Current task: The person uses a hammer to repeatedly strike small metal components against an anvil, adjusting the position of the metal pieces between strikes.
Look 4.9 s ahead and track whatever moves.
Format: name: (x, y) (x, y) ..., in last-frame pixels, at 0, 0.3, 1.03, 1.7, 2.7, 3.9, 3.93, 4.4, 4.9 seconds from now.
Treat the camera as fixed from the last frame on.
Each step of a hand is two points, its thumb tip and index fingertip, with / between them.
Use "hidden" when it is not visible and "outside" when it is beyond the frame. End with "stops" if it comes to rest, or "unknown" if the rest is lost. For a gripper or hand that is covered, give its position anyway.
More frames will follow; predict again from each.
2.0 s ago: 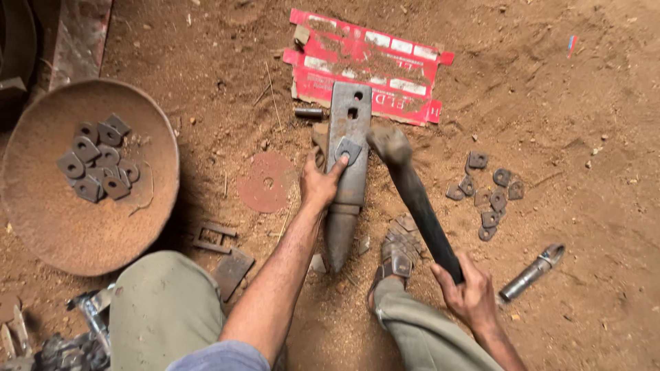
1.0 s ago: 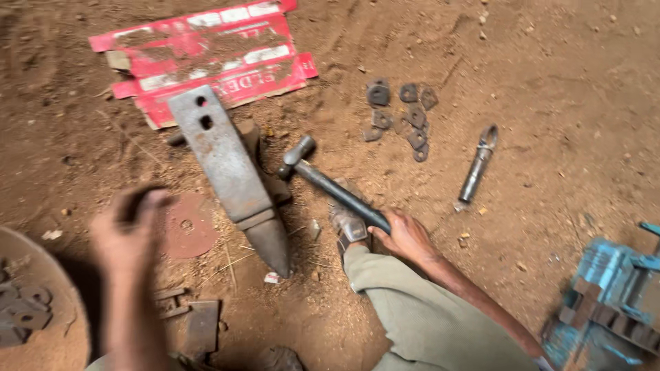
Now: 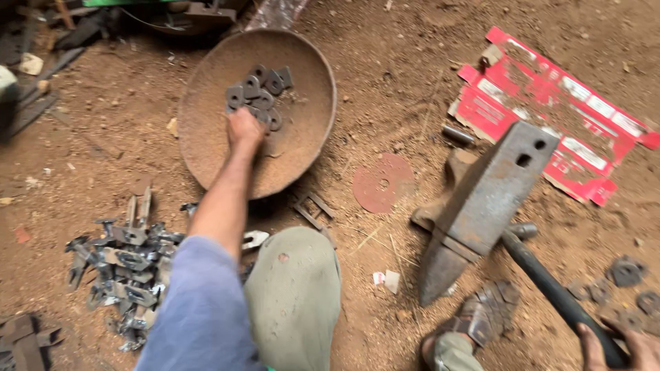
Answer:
ball-peen hammer: (547, 283) (530, 288) (550, 291) outside outside outside (641, 319) outside outside
small metal plate with hole: hidden (382, 140) (495, 183) (490, 191) (500, 194) (494, 196) (494, 195) stops
left hand: (262, 119)/(253, 111) (367, 139)/(375, 127) (498, 195)/(471, 164) (489, 205)/(467, 166) (494, 204)/(465, 170) (492, 203)/(470, 180) (492, 204)/(470, 180) (491, 202)/(473, 170) (493, 207)/(466, 165)
right hand: (579, 313)/(605, 300) (549, 347)/(571, 344) (516, 349)/(520, 345) (600, 365)/(600, 356) (607, 313)/(619, 302) (571, 320)/(587, 308) (556, 301)/(576, 291) (627, 343)/(644, 329) (591, 350)/(612, 335)

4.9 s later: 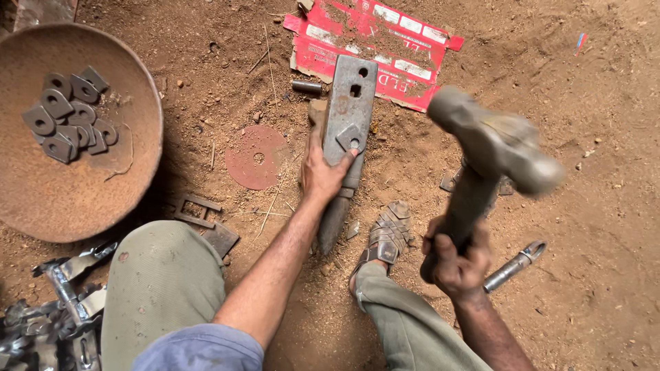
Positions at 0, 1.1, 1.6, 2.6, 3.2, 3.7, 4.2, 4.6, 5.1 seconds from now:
ball-peen hammer: (474, 188) (457, 188) (397, 177) (446, 208) (487, 232) (435, 187) (418, 194) (457, 193) (439, 184)
small metal plate with hole: (351, 139) (355, 143) (354, 145) (354, 149) (354, 145) (356, 152) (359, 144) (360, 146) (354, 140)
left hand: (351, 153)/(316, 123) (347, 155)/(329, 115) (353, 155)/(311, 129) (353, 130)/(344, 128) (353, 157)/(332, 141) (355, 154)/(329, 130) (358, 154)/(326, 119) (355, 155)/(321, 130) (356, 148)/(327, 112)
right hand: (444, 239)/(453, 220) (442, 230)/(476, 195) (418, 218)/(429, 184) (440, 242)/(462, 207) (437, 246)/(461, 223) (433, 226)/(452, 188) (421, 230)/(437, 194) (434, 230)/(463, 200) (433, 213)/(454, 182)

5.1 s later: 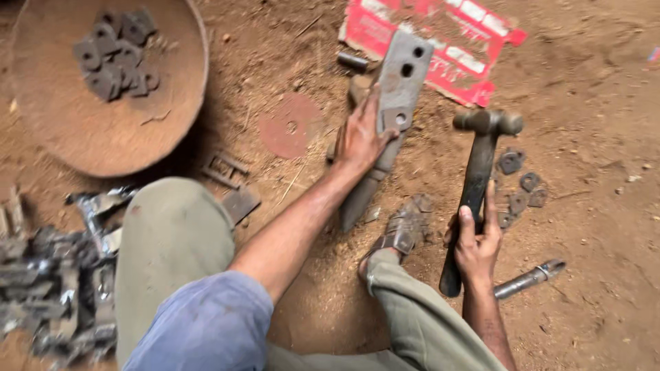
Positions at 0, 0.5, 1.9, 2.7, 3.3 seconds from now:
ball-peen hammer: (476, 180) (454, 201) (483, 184) (562, 237) (482, 191)
small metal plate with hole: (397, 120) (391, 106) (392, 128) (389, 120) (387, 119)
left hand: (397, 128)/(375, 85) (384, 106)/(380, 86) (387, 132)/(380, 97) (382, 128)/(379, 104) (387, 138)/(376, 100)
right hand: (464, 209)/(493, 181) (444, 227)/(465, 200) (467, 224)/(497, 192) (481, 247)/(509, 222) (471, 224)/(496, 193)

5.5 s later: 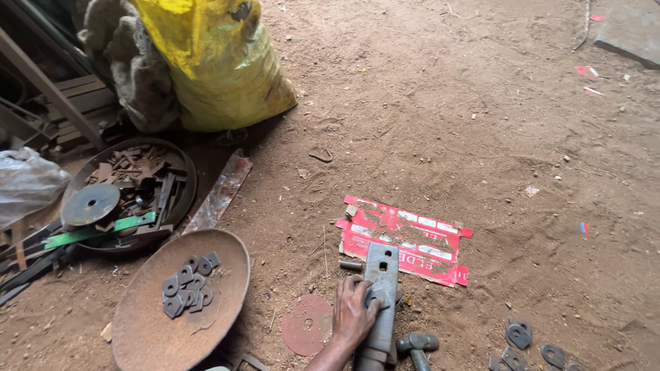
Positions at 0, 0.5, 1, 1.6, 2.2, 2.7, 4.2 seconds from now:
ball-peen hammer: hidden outside outside outside (487, 365) outside outside
small metal plate with hole: (375, 299) (381, 305) (382, 307) (378, 310) (373, 306) (382, 309) (384, 314)
left hand: (378, 302)/(367, 285) (365, 310)/(372, 293) (371, 315)/(359, 317) (379, 320)/(364, 307) (369, 307)/(368, 298) (381, 320)/(370, 306) (386, 332)/(373, 300)

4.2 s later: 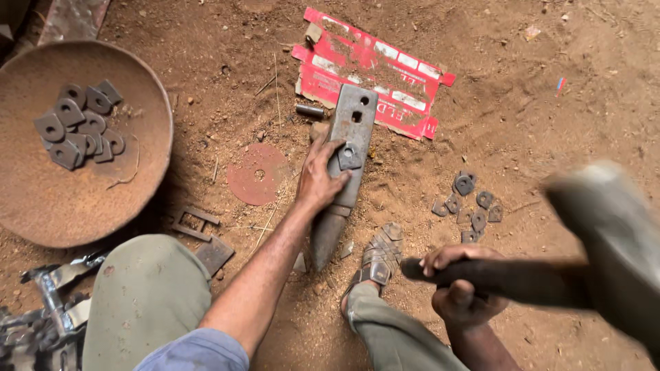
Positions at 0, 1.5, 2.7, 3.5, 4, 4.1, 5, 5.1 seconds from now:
ball-peen hammer: (541, 283) (410, 191) (416, 231) (398, 183) (420, 210) (424, 213) (431, 223) (423, 218)
small metal plate with hole: (349, 157) (350, 158) hidden hidden hidden hidden (450, 190) (450, 190)
small metal plate with hole: hidden hidden hidden hidden (335, 173) (359, 162) (365, 166) (363, 167)
left hand: (350, 175)/(338, 142) (346, 163)/(315, 137) (121, 136)/(102, 130) (113, 160)/(118, 164) (326, 194)/(342, 204) (349, 176)/(361, 187) (370, 182)/(343, 160) (370, 181)/(349, 163)
right hand: (461, 292)/(471, 259) (410, 218)/(423, 186) (445, 270)/(459, 252) (408, 176)/(423, 177) (444, 221)/(449, 217) (446, 223)/(449, 217) (453, 233)/(455, 232) (447, 231)/(445, 218)

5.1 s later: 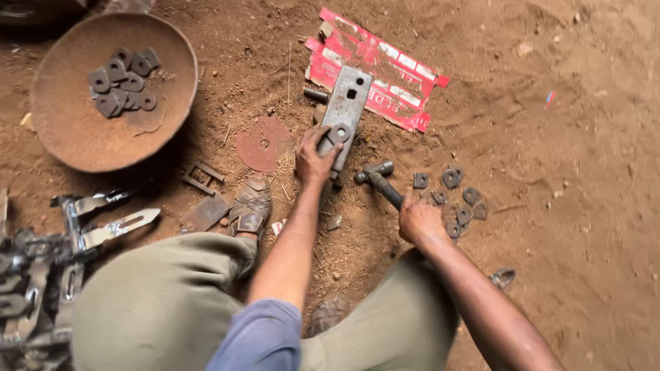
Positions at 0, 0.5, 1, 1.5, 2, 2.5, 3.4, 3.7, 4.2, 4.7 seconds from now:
ball-peen hammer: (388, 192) (391, 184) (371, 165) (379, 155) (402, 184) (398, 175) (390, 193) (396, 197) (396, 201) (389, 186)
small metal plate with hole: (338, 135) (341, 131) (342, 127) (345, 132) (349, 139) (345, 132) (346, 131) (343, 126) (349, 121) (352, 122)
left hand: (342, 149)/(326, 129) (340, 140)/(318, 124) (339, 137)/(322, 126) (345, 142)/(326, 131) (349, 148)/(336, 122) (337, 138)/(323, 124) (342, 137)/(335, 128) (338, 137)/(327, 120) (336, 126)/(340, 126) (348, 125)/(334, 115)
right hand: (407, 205)/(409, 195) (368, 206)/(371, 208) (362, 181)/(363, 188) (378, 167)/(377, 178) (397, 201)/(386, 215) (387, 195)/(380, 208) (384, 205)/(375, 221) (391, 211)/(381, 227) (391, 212)/(381, 228) (381, 202)/(374, 216)

